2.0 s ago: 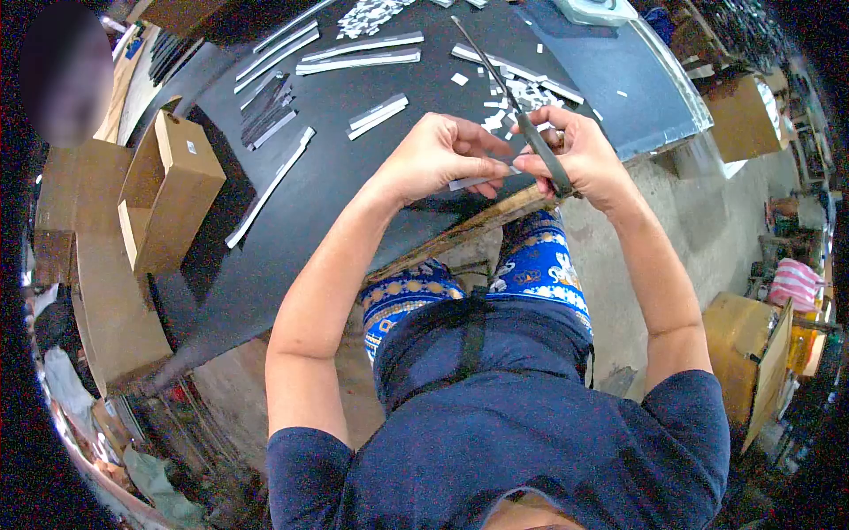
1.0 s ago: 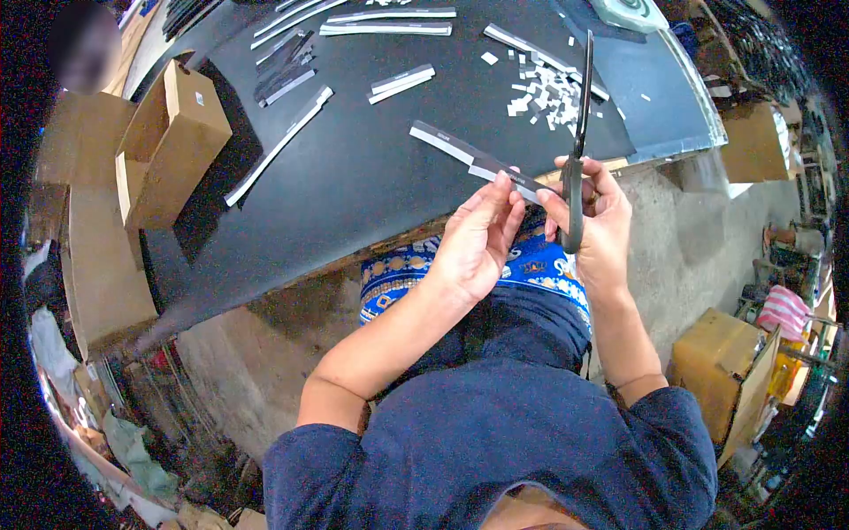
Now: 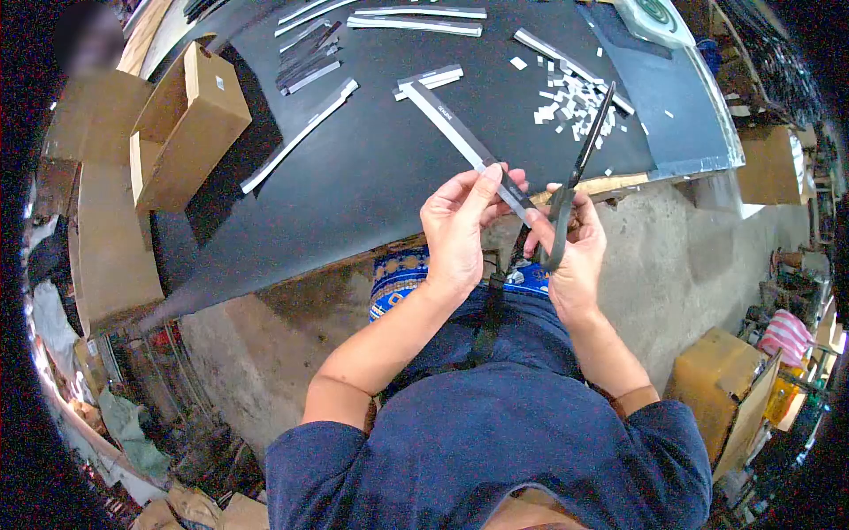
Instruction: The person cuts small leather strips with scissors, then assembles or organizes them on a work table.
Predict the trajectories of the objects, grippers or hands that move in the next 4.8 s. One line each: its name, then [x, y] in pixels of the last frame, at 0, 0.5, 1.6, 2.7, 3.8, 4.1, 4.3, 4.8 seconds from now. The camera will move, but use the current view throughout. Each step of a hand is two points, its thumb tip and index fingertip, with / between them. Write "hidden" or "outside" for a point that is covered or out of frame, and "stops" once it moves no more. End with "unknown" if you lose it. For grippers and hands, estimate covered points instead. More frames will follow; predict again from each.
large black-handled scissors: [573, 183] [537, 186] [480, 206] [482, 201] [480, 203] [489, 196] [617, 138] [655, 126]
black and white leather strips: [471, 150] [443, 140] [434, 182] [436, 178] [434, 171] [400, 205] [398, 171] [390, 140]
left hand: [491, 172]/[503, 167] [453, 156]/[465, 160] [428, 184]/[435, 190] [435, 182]/[442, 189] [440, 178]/[442, 189] [425, 177]/[429, 190] [406, 150]/[417, 159] [357, 135]/[362, 134]
right hand: [531, 212]/[553, 189] [502, 229]/[526, 194] [472, 253]/[481, 232] [478, 244]/[485, 226] [479, 237]/[487, 234] [492, 243]/[495, 221] [588, 141]/[613, 118] [662, 140]/[675, 131]

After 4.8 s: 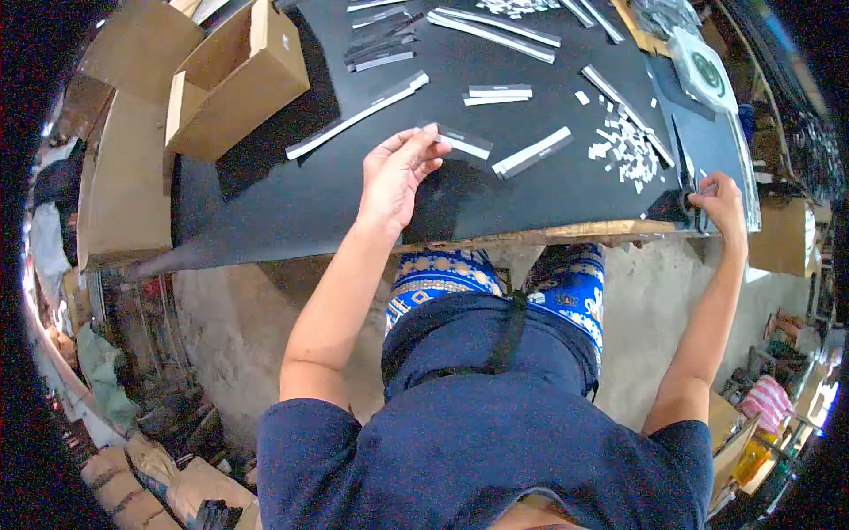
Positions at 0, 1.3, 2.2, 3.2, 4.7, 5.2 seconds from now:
black and white leather strips: [459, 142] [495, 88] [498, 92] [494, 91] [550, 94] [583, 198]
left hand: [429, 129]/[431, 129] [478, 79]/[473, 81] [454, 68]/[445, 69] [462, 67]/[456, 87] [509, 89]/[500, 88] [540, 158]/[516, 143]
right hand: [694, 196]/[706, 190] [516, 89]/[513, 72] [515, 89]/[513, 75] [512, 91]/[510, 78] [559, 106]/[558, 98] [582, 190]/[584, 178]

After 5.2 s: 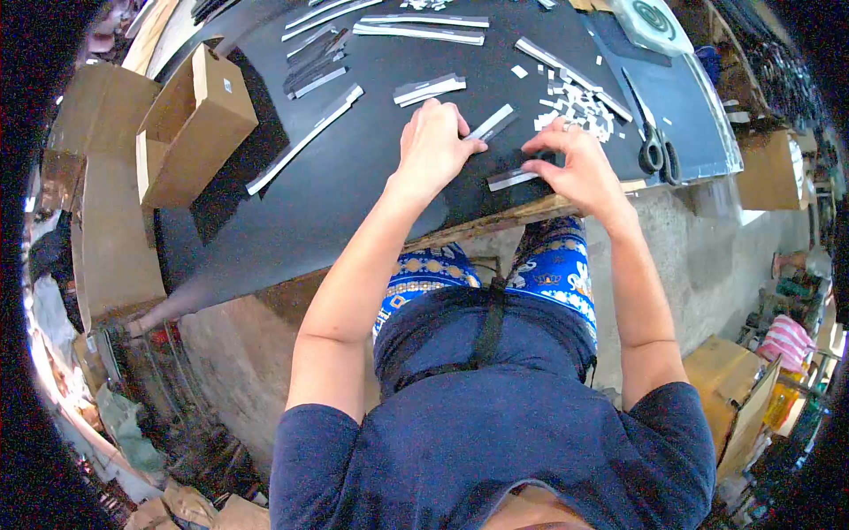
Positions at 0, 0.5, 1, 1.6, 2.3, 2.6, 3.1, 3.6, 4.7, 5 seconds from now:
black and white leather strips: [517, 174] [494, 181] stops
short black and white leather strips: [486, 130] [488, 137] [471, 100] [470, 109] [474, 114] [487, 105] [454, 130] [437, 135] [447, 133] [448, 133]
left hand: [483, 142]/[456, 132] [485, 147]/[472, 129] [471, 129]/[460, 101] [463, 131]/[461, 118] [460, 134]/[460, 122] [460, 141]/[458, 128] [418, 139]/[421, 128] [419, 148]/[419, 126] [420, 145]/[422, 136] [424, 143]/[426, 134]
right hand: [531, 164]/[531, 152] [510, 125]/[500, 102] [482, 111]/[476, 97] [469, 137]/[468, 95] [475, 123]/[476, 81] [489, 98]/[497, 62] [490, 113]/[486, 83] [471, 131]/[459, 122] [482, 128]/[473, 120] [484, 126]/[473, 122]

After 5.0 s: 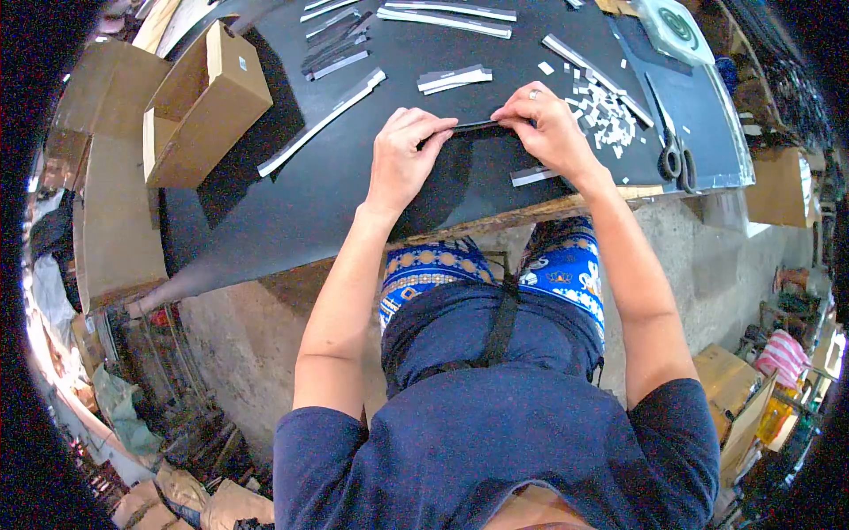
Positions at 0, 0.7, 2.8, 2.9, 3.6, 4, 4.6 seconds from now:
black and white leather strips: [535, 175] [547, 171] [474, 124] [474, 124] [474, 123] [470, 122] [494, 121]
right hand: [510, 120]/[499, 115] [559, 174]/[559, 159] [495, 128]/[501, 122] [495, 128]/[501, 122] [494, 127]/[501, 121] [495, 121]/[491, 114] [498, 120]/[494, 115]

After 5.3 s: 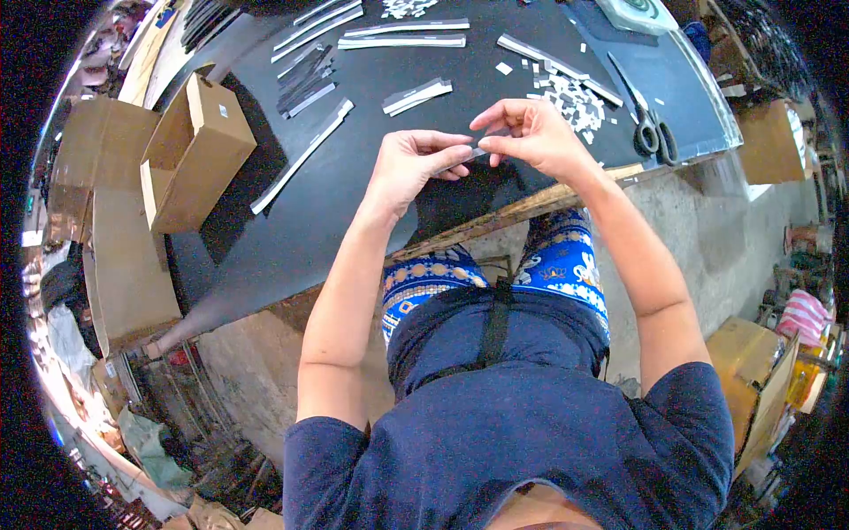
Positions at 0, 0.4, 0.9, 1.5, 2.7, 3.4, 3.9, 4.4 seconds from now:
large black-handled scissors: [647, 117] [647, 117] [647, 117] [649, 127] [569, 176] [568, 171] [568, 172] [571, 165]
black and white leather strips: [472, 152] [478, 153] [481, 151] [506, 126] [526, 143] [525, 142] [520, 143] [514, 156]
left hand: [467, 151]/[467, 144] [467, 153]/[468, 147] [474, 152]/[476, 146] [498, 125]/[500, 122] [522, 135]/[521, 133] [520, 134]/[521, 132] [519, 133]/[521, 133] [519, 150]/[519, 148]
right hand: [485, 145]/[474, 130] [493, 161]/[486, 137] [530, 143]/[524, 113] [658, 144]/[672, 135] [558, 211]/[570, 190] [559, 205]/[566, 184] [561, 203]/[563, 191] [560, 196]/[564, 181]

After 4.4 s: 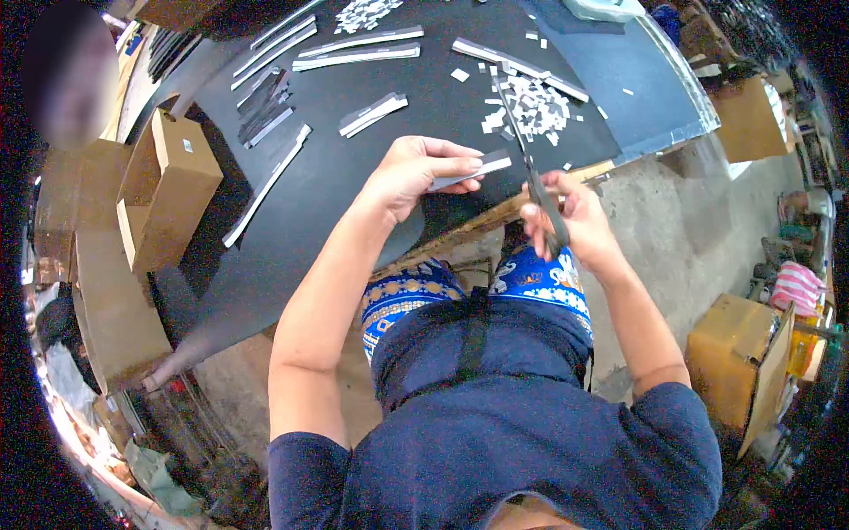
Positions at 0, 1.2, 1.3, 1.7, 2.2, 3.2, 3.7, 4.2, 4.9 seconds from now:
large black-handled scissors: [532, 172] [536, 141] [534, 142] [540, 185] [517, 204] [523, 193] [529, 182] [593, 155] [606, 116]
black and white leather strips: [472, 170] [475, 141] [476, 142] [458, 152] [461, 185] [469, 180] [473, 168] [467, 168] [396, 150]
left hand: [476, 163]/[477, 159] [459, 132]/[477, 125] [460, 132]/[478, 125] [466, 136]/[475, 147] [486, 163]/[485, 177] [498, 161]/[494, 176] [499, 152]/[503, 164] [482, 142]/[489, 153] [385, 139]/[397, 134]
right hand: [521, 208]/[527, 189] [500, 171]/[530, 148] [500, 172]/[530, 149] [522, 224]/[536, 194] [510, 248]/[516, 218] [510, 234]/[527, 216] [518, 215]/[532, 206] [568, 166]/[587, 139] [598, 98]/[597, 84]

